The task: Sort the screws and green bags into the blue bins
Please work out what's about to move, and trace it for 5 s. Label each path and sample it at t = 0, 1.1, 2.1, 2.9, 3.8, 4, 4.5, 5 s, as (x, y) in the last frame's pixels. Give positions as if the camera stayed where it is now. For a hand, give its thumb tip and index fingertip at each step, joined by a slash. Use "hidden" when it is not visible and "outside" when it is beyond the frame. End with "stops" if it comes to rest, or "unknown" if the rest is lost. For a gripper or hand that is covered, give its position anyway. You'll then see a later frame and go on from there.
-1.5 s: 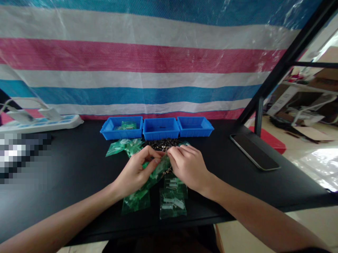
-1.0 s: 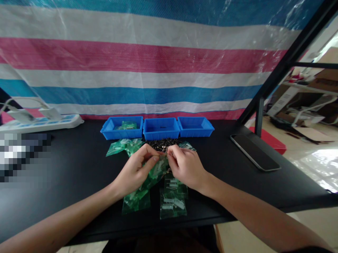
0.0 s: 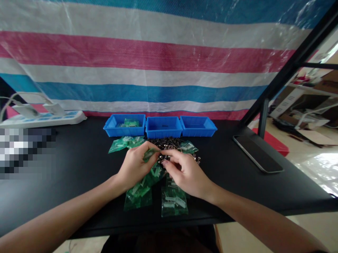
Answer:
small green plastic bag of parts: (149, 156) (150, 157) (150, 158) (149, 157) (155, 163) (158, 165) (161, 163) (160, 162)
left hand: (157, 152)/(158, 151) (156, 155)/(159, 154) (153, 156)/(157, 155) (154, 154)/(157, 156) (163, 156)/(161, 162) (161, 151)/(157, 159) (161, 150)/(160, 158) (161, 149)/(161, 152)
right hand: (164, 161)/(158, 155) (166, 158)/(158, 156) (163, 164)/(155, 154) (163, 163)/(154, 156) (167, 159)/(167, 164) (166, 157)/(168, 162) (169, 150)/(170, 155) (168, 155)/(166, 153)

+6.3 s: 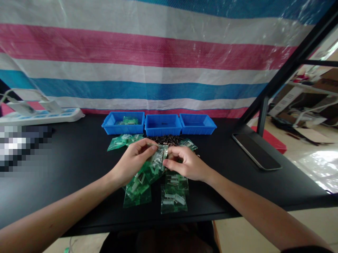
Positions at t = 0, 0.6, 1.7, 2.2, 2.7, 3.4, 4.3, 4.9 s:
small green plastic bag of parts: (159, 158) (160, 159) (157, 162) (157, 160) (165, 147) (162, 169) (158, 171) (160, 168)
left hand: (159, 146)/(159, 149) (162, 150)/(160, 151) (167, 157)/(162, 158) (161, 149)/(157, 150) (162, 149)/(156, 151) (157, 154)/(163, 156) (155, 159)/(160, 157) (151, 159)/(160, 158)
right hand: (163, 162)/(166, 164) (162, 157)/(169, 164) (162, 157)/(172, 169) (159, 166)/(166, 167) (170, 149)/(170, 150) (163, 172)/(163, 172) (161, 175)/(156, 174) (163, 171)/(157, 169)

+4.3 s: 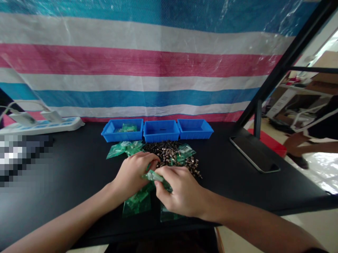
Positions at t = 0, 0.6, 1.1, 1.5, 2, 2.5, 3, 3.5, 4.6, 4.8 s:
small green plastic bag of parts: (157, 177) (159, 174) (158, 173) (157, 173) (145, 189) (151, 180) (146, 188) (144, 193) (145, 194) (144, 197)
left hand: (154, 165)/(159, 164) (150, 166)/(159, 164) (151, 170)/(161, 167) (152, 171)/(162, 169) (157, 173)/(160, 176) (150, 175)/(159, 171) (155, 177)/(160, 174) (153, 176)/(159, 173) (154, 172)/(160, 173) (154, 170)/(161, 173)
right hand: (159, 182)/(155, 181) (161, 178)/(155, 175) (160, 177)/(156, 174) (158, 178)/(153, 174) (154, 186)/(145, 183) (160, 175)/(150, 173) (155, 184)/(145, 182) (155, 186)/(143, 184) (155, 188)/(143, 187) (153, 190)/(141, 189)

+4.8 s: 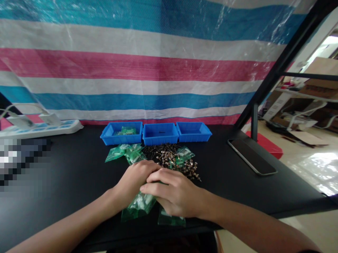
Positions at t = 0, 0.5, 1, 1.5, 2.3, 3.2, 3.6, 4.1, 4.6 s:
small green plastic bag of parts: (143, 201) (151, 186) (157, 168) (166, 158) (162, 155) (144, 195) (149, 186) (155, 169) (159, 164)
left hand: (153, 173)/(160, 176) (149, 182)/(156, 177) (156, 168)/(155, 171) (156, 165)/(158, 167) (156, 158)/(151, 163) (157, 179)/(159, 177) (148, 183)/(157, 175) (156, 169)/(155, 172) (158, 167)/(158, 165)
right hand: (152, 193)/(140, 192) (158, 180)/(147, 180) (165, 164)/(156, 162) (173, 155)/(162, 153) (168, 163)/(165, 141) (155, 194)/(146, 193) (160, 183)/(150, 184) (164, 168)/(155, 168) (168, 162)/(158, 160)

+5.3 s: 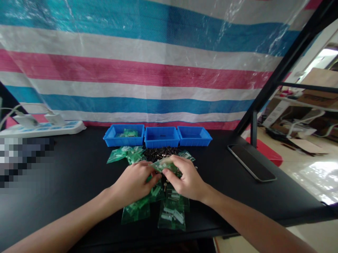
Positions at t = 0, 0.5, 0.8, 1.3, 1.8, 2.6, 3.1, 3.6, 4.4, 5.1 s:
small green plastic bag of parts: (164, 167) (160, 169) (161, 169) (163, 169) (165, 161) (164, 165) (159, 161) (162, 167) (164, 165) (161, 168)
left hand: (158, 173)/(156, 178) (152, 173)/(154, 176) (152, 171)/(155, 175) (153, 158)/(154, 160) (155, 164)/(154, 166) (155, 160)/(155, 163) (154, 155)/(153, 160) (156, 159)/(156, 165) (157, 160)/(154, 167) (158, 159)/(159, 167)
right hand: (165, 169)/(162, 168) (162, 173)/(160, 171) (162, 174)/(161, 172) (163, 174)/(162, 174) (165, 166)/(163, 164) (164, 170)/(163, 169) (165, 166)/(165, 169) (167, 162)/(165, 160) (169, 157)/(168, 159) (169, 169)/(161, 171)

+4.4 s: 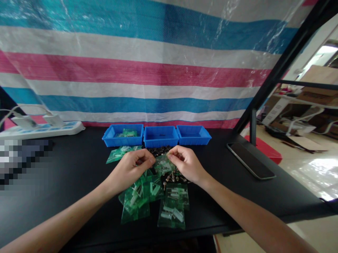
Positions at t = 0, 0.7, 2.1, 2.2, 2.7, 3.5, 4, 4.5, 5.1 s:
small green plastic bag of parts: (163, 164) (160, 167) (158, 154) (161, 158) (162, 170) (163, 186) (159, 184) (164, 186) (159, 190)
left hand: (156, 159)/(153, 167) (157, 158)/(158, 166) (153, 152)/(149, 155) (154, 156)/(150, 158) (158, 161)/(156, 165) (161, 173)/(162, 176) (158, 167)/(161, 169) (162, 172)/(163, 176) (166, 173)/(163, 179)
right hand: (168, 156)/(167, 158) (168, 168)/(159, 170) (174, 156)/(168, 155) (172, 154)/(170, 150) (166, 159)/(168, 162) (159, 170)/(159, 160) (160, 170)/(158, 163) (164, 165)/(163, 162) (163, 170)/(161, 174)

